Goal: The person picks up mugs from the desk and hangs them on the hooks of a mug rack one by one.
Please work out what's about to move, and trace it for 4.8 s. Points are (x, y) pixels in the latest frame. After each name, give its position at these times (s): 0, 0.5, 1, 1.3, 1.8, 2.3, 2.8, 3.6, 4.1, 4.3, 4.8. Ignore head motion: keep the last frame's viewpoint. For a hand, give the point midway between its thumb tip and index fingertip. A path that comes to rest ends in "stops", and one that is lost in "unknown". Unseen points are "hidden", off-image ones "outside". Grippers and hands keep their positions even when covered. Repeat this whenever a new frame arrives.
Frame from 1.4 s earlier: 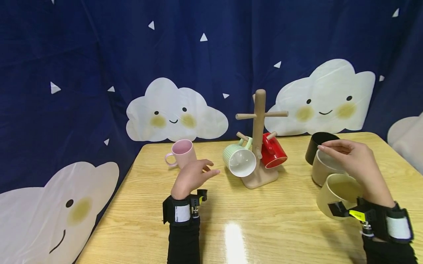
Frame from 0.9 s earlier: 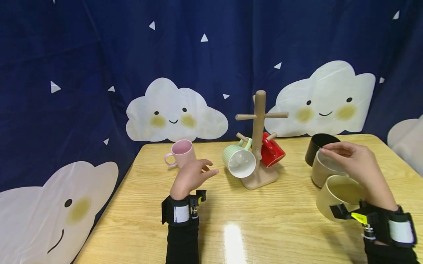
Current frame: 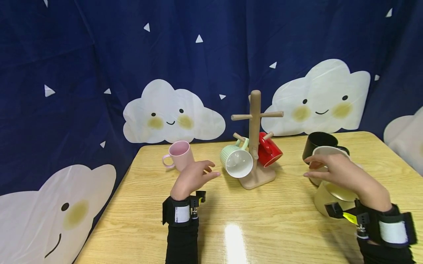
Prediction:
pink mug: (181, 154) (181, 154) (181, 154) (181, 156) (180, 151) (185, 153) (214, 161) (266, 186) (265, 188) (264, 186) (268, 187)
left hand: (219, 170) (193, 161) (168, 159) (169, 158) (168, 151) (172, 153) (196, 158) (243, 171) (243, 174) (242, 173) (245, 174)
right hand: (306, 169) (306, 169) (304, 171) (303, 172) (303, 172) (304, 172) (306, 171) (305, 172) (297, 156) (282, 158) (265, 171)

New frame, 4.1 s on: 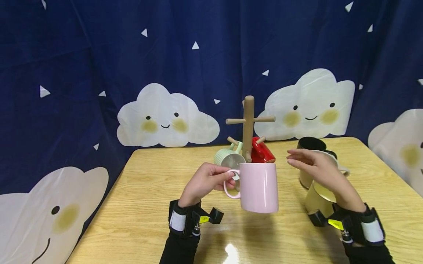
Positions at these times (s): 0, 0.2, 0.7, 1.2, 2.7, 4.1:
pink mug: (258, 187) (257, 186) (261, 186) (264, 184) (266, 171) (250, 173)
left hand: (237, 175) (236, 175) (239, 176) (233, 170) (208, 163) (212, 164)
right hand: (288, 158) (275, 160) (258, 173) (262, 170) (264, 162) (261, 175)

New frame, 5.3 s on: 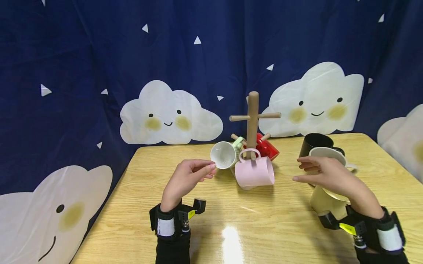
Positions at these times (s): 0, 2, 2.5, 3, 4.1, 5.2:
pale yellow mug: (330, 201) hidden (327, 187) (313, 169) (272, 164) (246, 181)

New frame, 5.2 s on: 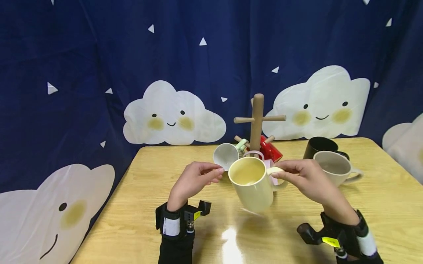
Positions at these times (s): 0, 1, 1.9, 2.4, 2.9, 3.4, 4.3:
pale yellow mug: (251, 184) (249, 181) (238, 171) (225, 160) (218, 154) (215, 152) (226, 140)
left hand: (225, 169) (250, 165) (243, 161) (225, 153) (217, 147) (208, 140) (219, 129)
right hand: (273, 172) (273, 169) (282, 159) (291, 155) (299, 153) (297, 158) (295, 164)

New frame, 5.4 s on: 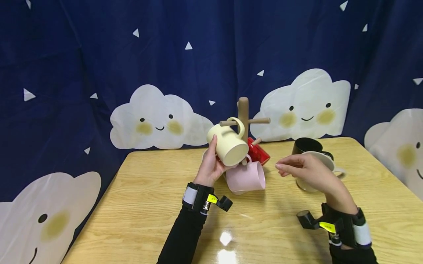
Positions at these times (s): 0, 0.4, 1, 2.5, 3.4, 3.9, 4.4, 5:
left hand: (220, 137) (222, 139) (217, 143) (204, 176) stops
right hand: (278, 166) (277, 167) (275, 170) (330, 162) (336, 172) (337, 173) (348, 165) (361, 154)

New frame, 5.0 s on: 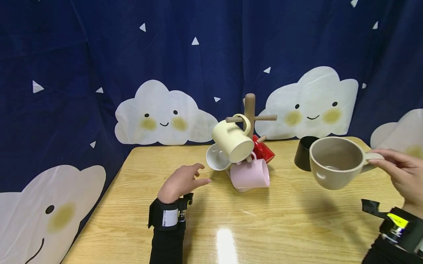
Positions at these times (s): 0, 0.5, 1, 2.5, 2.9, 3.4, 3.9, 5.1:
gray-beige mug: (336, 163) (303, 164) (271, 162) (255, 173) (264, 159) (269, 141) (265, 140) (259, 147)
left hand: (209, 174) (210, 174) (220, 173) (254, 162) (262, 155) (272, 143) (268, 140) (261, 145)
right hand: (369, 154) (333, 153) (303, 146) (286, 150) (337, 134) (337, 134) (327, 138) (310, 143)

